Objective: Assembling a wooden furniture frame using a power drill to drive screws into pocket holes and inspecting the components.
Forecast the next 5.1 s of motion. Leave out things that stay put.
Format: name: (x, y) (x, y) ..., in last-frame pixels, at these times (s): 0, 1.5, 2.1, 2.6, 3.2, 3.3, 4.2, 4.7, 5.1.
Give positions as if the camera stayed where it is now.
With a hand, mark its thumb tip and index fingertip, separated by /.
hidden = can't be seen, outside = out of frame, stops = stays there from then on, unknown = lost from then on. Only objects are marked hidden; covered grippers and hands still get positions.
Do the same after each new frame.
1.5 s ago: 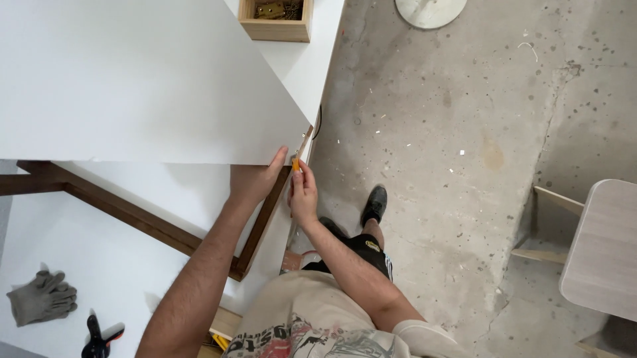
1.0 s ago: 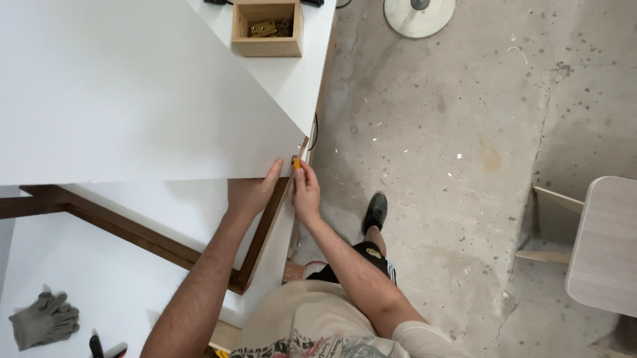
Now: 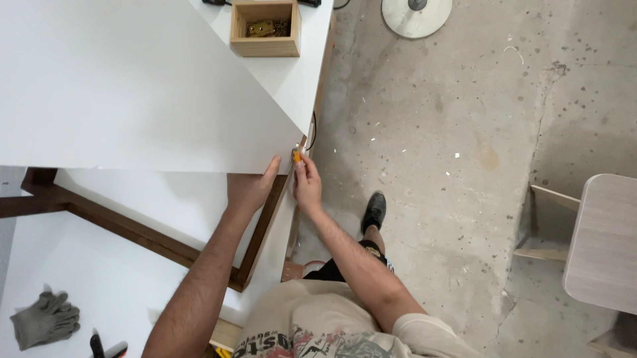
orange plastic scraper: (297, 156) (327, 205) (286, 305) (256, 326) outside outside outside stops
dark wooden furniture frame with white panel: (263, 224) (268, 222) (268, 222) (268, 222) (268, 222) (268, 222) (268, 222) (273, 206) (270, 210)
left hand: (284, 155)/(270, 153) (321, 232)/(309, 220) (306, 297)/(301, 296) (268, 336)/(252, 325) outside outside outside (300, 178)/(282, 177) (298, 180)/(281, 177)
right hand: (300, 163)/(298, 154) (327, 210)/(328, 195) (330, 169)/(304, 161) (353, 195)/(354, 192) (369, 230)/(375, 228) (376, 232)/(383, 234) (361, 177)/(361, 181) (328, 135)/(310, 123) (279, 61)/(258, 52)

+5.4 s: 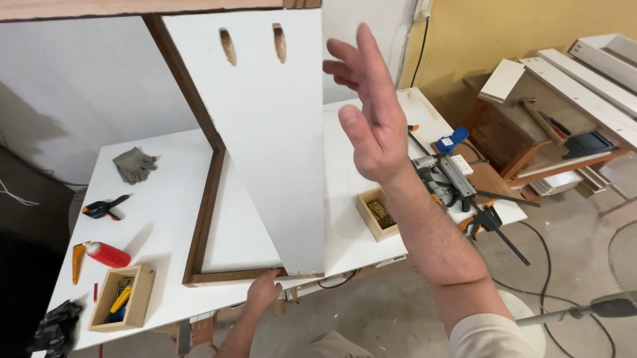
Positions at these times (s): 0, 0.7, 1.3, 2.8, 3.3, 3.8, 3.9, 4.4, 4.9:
dark wooden furniture frame with white panel: (249, 275) (244, 272) (252, 273) (218, 273) (218, 273) (218, 273) (218, 273) (250, 273) (260, 274)
left hand: (278, 284)/(278, 269) (283, 287)/(282, 273) (287, 277)/(287, 268) (193, 282)/(191, 269) unknown
right hand: (349, 109)/(366, 35) (339, 141)/(351, 85) (332, 279)/(326, 265) (245, 299)/(234, 308) (240, 309)/(240, 316) (251, 316)/(251, 323) (261, 314)/(262, 321) (322, 291)/(336, 279) (324, 282)/(329, 269)

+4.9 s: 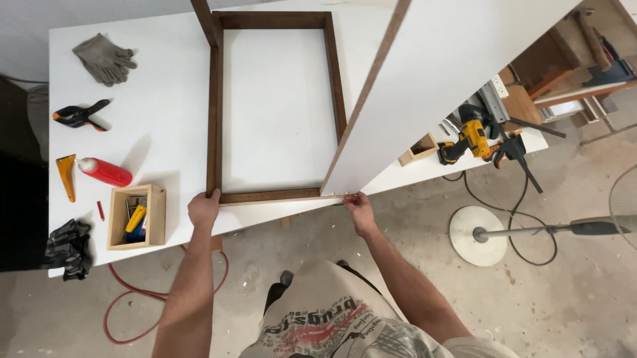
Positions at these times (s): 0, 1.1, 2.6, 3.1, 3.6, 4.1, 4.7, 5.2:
dark wooden furniture frame with white panel: (281, 196) (300, 183) stops
crumpled black rag: (69, 249) (69, 249) hidden (319, 119) (371, 120) (379, 128) (388, 140) (389, 150)
left hand: (222, 192)/(212, 199) (248, 207)/(241, 208) (198, 215)/(178, 214) (327, 120)/(317, 127) (365, 115)/(357, 115) (373, 131)/(368, 128) (381, 147)/(377, 140) (378, 157)/(381, 149)
right hand: (346, 205)/(351, 192) (352, 206)/(351, 208) (283, 241)/(284, 243) (416, 182)/(414, 186) (394, 140)/(390, 135) (387, 143)/(382, 131) (392, 157)/(390, 151) (390, 158)/(395, 152)

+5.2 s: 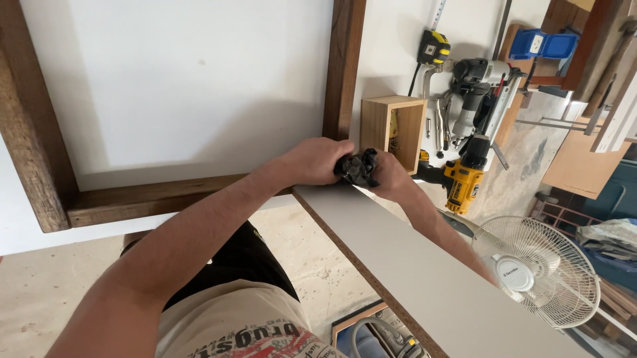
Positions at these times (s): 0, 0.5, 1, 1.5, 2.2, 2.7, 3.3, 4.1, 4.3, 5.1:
crumpled black rag: (357, 167) (350, 165) (341, 167) (327, 168) (236, 158) (162, 268) outside outside (107, 329) outside
left hand: (337, 174)/(347, 159) (334, 173)/(339, 156) (323, 175)/(337, 152) (301, 173)/(316, 157) (236, 192)/(225, 154) (125, 296)/(157, 264) outside outside outside outside
right hand: (352, 181)/(364, 176) (347, 189)/(354, 180) (340, 186)/(345, 175) (325, 189)/(328, 175) (363, 147)/(353, 128) (249, 271)/(247, 260) outside outside (129, 357)/(118, 348) outside

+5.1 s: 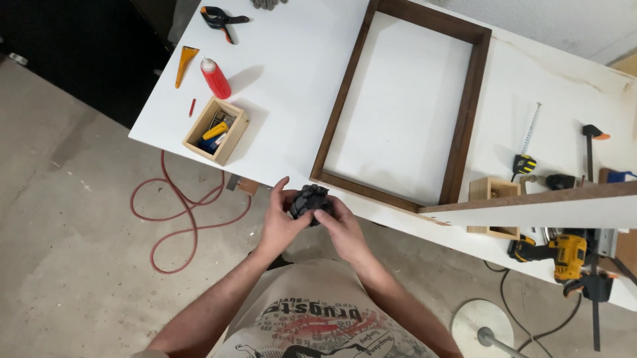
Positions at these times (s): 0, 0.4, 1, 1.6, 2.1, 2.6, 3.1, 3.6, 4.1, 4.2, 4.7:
dark wooden furniture frame with white panel: (374, 195) (374, 195) (374, 195) (374, 195) (374, 195) (374, 195) (374, 195) (374, 195) (365, 199) (357, 197) (333, 197)
crumpled black rag: (312, 203) (253, 178) (148, 123) (151, 129) stops
left hand: (314, 214)/(285, 179) (254, 187)/(228, 167) (152, 131)/(130, 112) (273, 192)/(285, 177) (319, 225)/(335, 205) (388, 288)/(392, 288) (381, 259)/(384, 260) (336, 245)/(317, 253) (293, 243)/(282, 256) (293, 241)/(284, 253) (310, 241)/(312, 247)
right hand: (316, 209)/(316, 196) (297, 200)/(305, 200) (276, 202)/(282, 201) (274, 169)/(249, 173) (324, 190)/(312, 185) (396, 241)/(383, 252) (405, 274)/(379, 264) (506, 247)/(518, 247) (476, 224)/(499, 214) (461, 224)/(486, 211) (414, 225)/(442, 223)

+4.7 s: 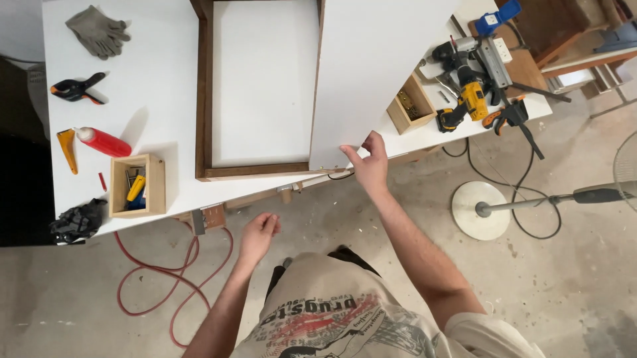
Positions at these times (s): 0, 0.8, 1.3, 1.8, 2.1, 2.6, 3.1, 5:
dark wooden furniture frame with white panel: (269, 170) (269, 168) (272, 165) (311, 153) (307, 157) (311, 157) (306, 159) (287, 115)
left hand: (273, 217)/(279, 222) (228, 181)/(215, 164) (224, 180)/(213, 169) (272, 182)/(260, 175) (257, 191)/(257, 174) (267, 194)/(267, 178) (254, 171)/(245, 151) unknown
right hand: (341, 148)/(362, 132) (336, 184)/(350, 171) (337, 166)/(344, 159) (364, 138)/(386, 130) (324, 144)/(348, 144) (332, 148)/(353, 142) (351, 133)/(352, 138) outside

